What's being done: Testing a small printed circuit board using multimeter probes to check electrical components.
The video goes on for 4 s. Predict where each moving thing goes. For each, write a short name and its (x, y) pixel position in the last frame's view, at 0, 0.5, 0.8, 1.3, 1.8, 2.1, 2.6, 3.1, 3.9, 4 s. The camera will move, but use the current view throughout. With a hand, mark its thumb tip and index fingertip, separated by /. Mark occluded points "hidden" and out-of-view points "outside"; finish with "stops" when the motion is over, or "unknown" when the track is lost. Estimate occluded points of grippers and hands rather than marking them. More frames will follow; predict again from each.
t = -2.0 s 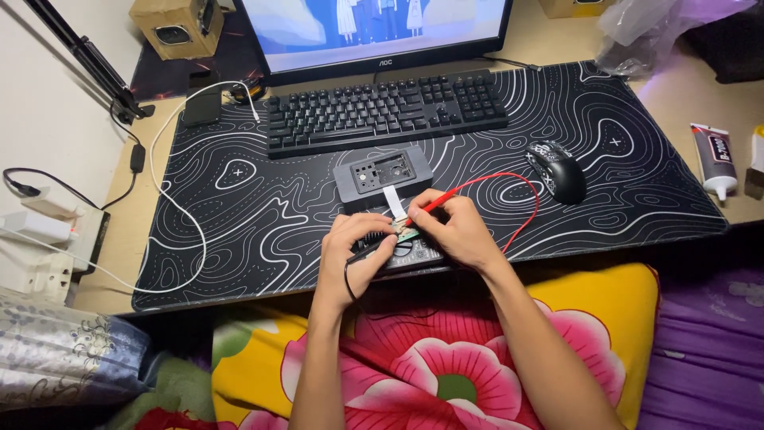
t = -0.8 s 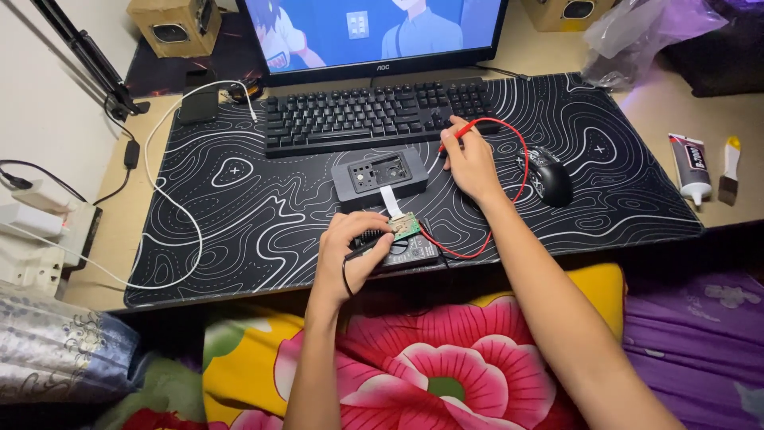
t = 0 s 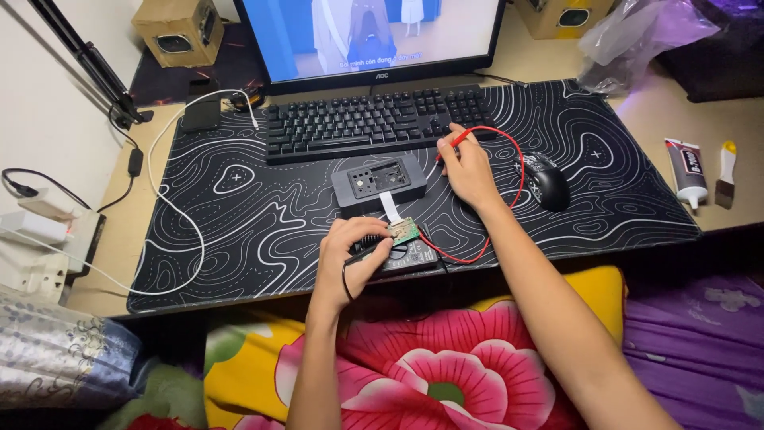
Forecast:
red multimeter probe: (455, 142) (456, 141) (456, 141) (442, 141) (440, 142) (440, 142) (440, 134) (443, 134) (449, 135) (449, 134)
right hand: (442, 141)/(442, 153) (443, 141)/(442, 152) (443, 141)/(441, 151) (428, 140)/(430, 151) (425, 142)/(428, 152) (425, 142)/(426, 153) (426, 133)/(429, 144) (431, 131)/(432, 143) (439, 130)/(437, 145) (439, 131)/(437, 145)

